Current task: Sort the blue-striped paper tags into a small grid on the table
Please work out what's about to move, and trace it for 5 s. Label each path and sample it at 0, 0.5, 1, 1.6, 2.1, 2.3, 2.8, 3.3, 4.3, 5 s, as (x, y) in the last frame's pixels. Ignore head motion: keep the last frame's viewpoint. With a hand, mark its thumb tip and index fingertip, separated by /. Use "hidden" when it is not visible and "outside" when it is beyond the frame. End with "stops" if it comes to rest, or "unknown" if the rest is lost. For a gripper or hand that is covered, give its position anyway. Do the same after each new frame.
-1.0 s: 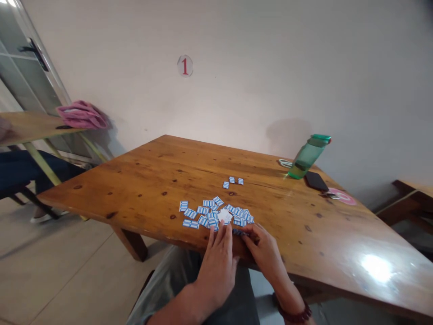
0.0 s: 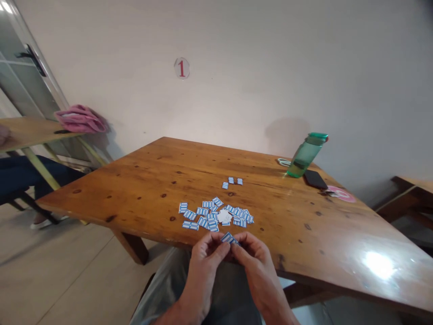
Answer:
small stack of blue-striped paper tags: (230, 239) (225, 245) (228, 249) (226, 251) (229, 246) (231, 242) (227, 243) (226, 244) (233, 234) (235, 234)
left hand: (232, 241)/(228, 242) (227, 239)/(225, 245) (226, 242)/(226, 247) (228, 244)/(224, 251) (229, 241)/(227, 247) (226, 238)/(224, 245) (229, 241)/(227, 246) (227, 240)/(227, 246) (227, 258)/(230, 230) (224, 244)/(224, 225)
right hand: (231, 243)/(232, 245) (236, 250)/(234, 248) (236, 252)/(235, 250) (228, 254)/(226, 257) (234, 245)/(233, 251) (244, 243)/(242, 251) (235, 243)/(240, 255) (242, 242)/(236, 242) (237, 234)/(235, 238) (238, 234)/(236, 237)

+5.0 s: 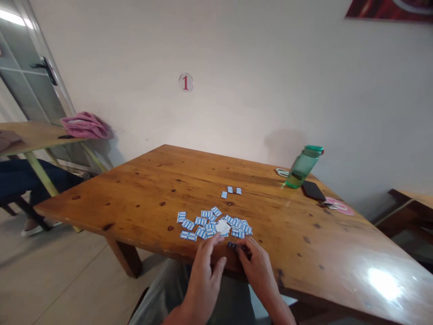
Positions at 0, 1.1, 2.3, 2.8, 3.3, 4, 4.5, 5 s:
small stack of blue-striped paper tags: (233, 246) (231, 254) hidden hidden (248, 193) stops
left hand: (222, 257)/(222, 236) (229, 251)/(233, 257) (168, 210)/(166, 210) (168, 213)/(167, 213) (169, 209)/(169, 211) (175, 221)/(179, 217) (170, 217)/(174, 210) (182, 217)/(186, 215)
right hand: (237, 246)/(235, 249) (232, 251)/(237, 261) unknown

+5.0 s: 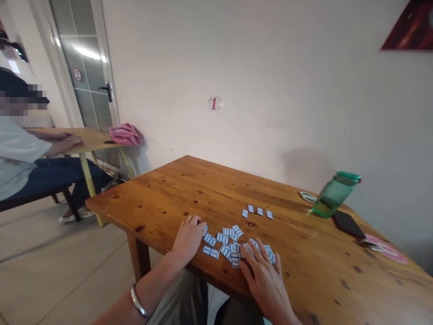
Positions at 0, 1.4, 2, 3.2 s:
blue-striped paper tag: (204, 229) (189, 222) (191, 263) (219, 301)
blue-striped paper tag: (210, 239) (209, 240) (212, 228) (226, 295)
left hand: (204, 230)/(207, 229) (192, 221)/(191, 218) (196, 256)/(191, 254) (228, 298)/(233, 304)
right hand: (242, 263)/(238, 250) (215, 237)/(211, 235) (216, 228)/(212, 230) (230, 299)/(222, 269)

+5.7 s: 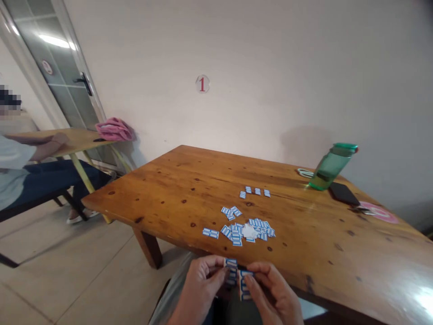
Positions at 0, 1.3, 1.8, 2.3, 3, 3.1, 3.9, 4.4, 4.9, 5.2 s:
blue-striped paper tag: (231, 272) (223, 274) (216, 273) (215, 273) (210, 261) (211, 262) (216, 265) (220, 268) (226, 273) (220, 261)
blue-striped paper tag: (236, 211) (236, 211) (234, 210) (232, 216) (241, 224) (242, 232) (224, 266) (225, 273) (231, 271) (229, 264)
left hand: (237, 266)/(239, 273) (228, 271)/(232, 277) (220, 268)/(221, 276) (218, 268)/(219, 275) (214, 258)/(215, 263) (214, 258)/(217, 262) (222, 259)/(226, 265) (227, 264)/(230, 271) (237, 269)/(237, 280) (228, 261)/(230, 264)
right hand: (246, 275)/(246, 277) (240, 244)/(239, 245) (233, 211)/(232, 212) (231, 211)/(231, 214) (235, 228)/(237, 230) (236, 236)/(238, 237) (227, 261)/(232, 274) (233, 270)/(228, 268) (236, 263)/(230, 242) (235, 263)/(233, 263)

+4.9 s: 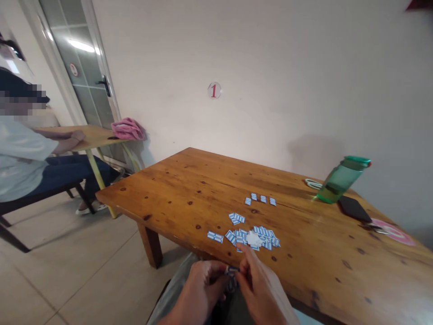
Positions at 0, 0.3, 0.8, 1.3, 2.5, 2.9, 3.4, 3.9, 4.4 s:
blue-striped paper tag: (230, 277) (225, 265) (230, 269) (232, 275) (216, 267) (215, 267) (213, 263) (212, 260) (224, 265)
blue-striped paper tag: (235, 276) (234, 269) (245, 281) (239, 276) hidden hidden hidden hidden hidden
blue-striped paper tag: (239, 218) (239, 218) (239, 218) (239, 218) (239, 218) (239, 218) (235, 217) (237, 226) (254, 252)
left hand: (241, 274)/(240, 286) (233, 265)/(234, 269) (234, 263)/(230, 272) (239, 270)/(238, 279) (219, 265)/(218, 266) (217, 263)/(215, 267) (216, 261)/(214, 265) (216, 255)/(214, 258) (228, 259)/(226, 262)
right hand: (240, 269)/(235, 247) (241, 268)/(238, 268) (245, 272)/(246, 278) (238, 269)/(244, 280) (241, 217)/(241, 218) (244, 215)/(240, 211) (229, 213)/(231, 211) (237, 221)/(235, 218) (252, 248)/(253, 247)

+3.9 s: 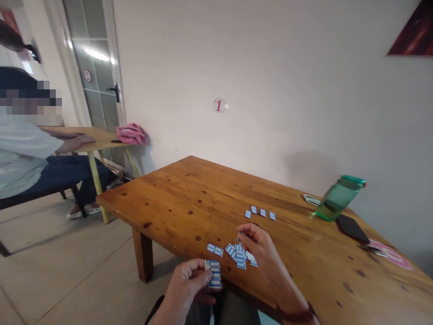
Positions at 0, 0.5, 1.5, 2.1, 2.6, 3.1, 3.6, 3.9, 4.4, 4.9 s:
blue-striped paper tag: (214, 274) (226, 280) (231, 286) (235, 293) (238, 293) (242, 294) (245, 296) (244, 296) (247, 306) (250, 313)
blue-striped paper tag: (240, 239) (258, 268) (244, 294) (245, 295) (248, 296) (254, 299) (257, 300) (256, 300) (258, 308) (261, 315)
left hand: (218, 269)/(215, 273) (230, 275)/(227, 277) (240, 283)/(240, 285) (246, 293)/(246, 294) (247, 294)/(242, 289) (241, 282)/(235, 277) (249, 291)/(242, 299) (249, 293)/(241, 304) (245, 296)/(237, 313) (249, 302)/(239, 318)
right hand: (239, 234)/(236, 231) (254, 264)/(255, 263) (241, 286)/(245, 302) (240, 286)/(249, 300) (244, 287)/(242, 290) (249, 285)/(246, 290) (250, 284)/(249, 295) (251, 286)/(249, 296) (255, 296)/(249, 302) (258, 299)/(252, 307)

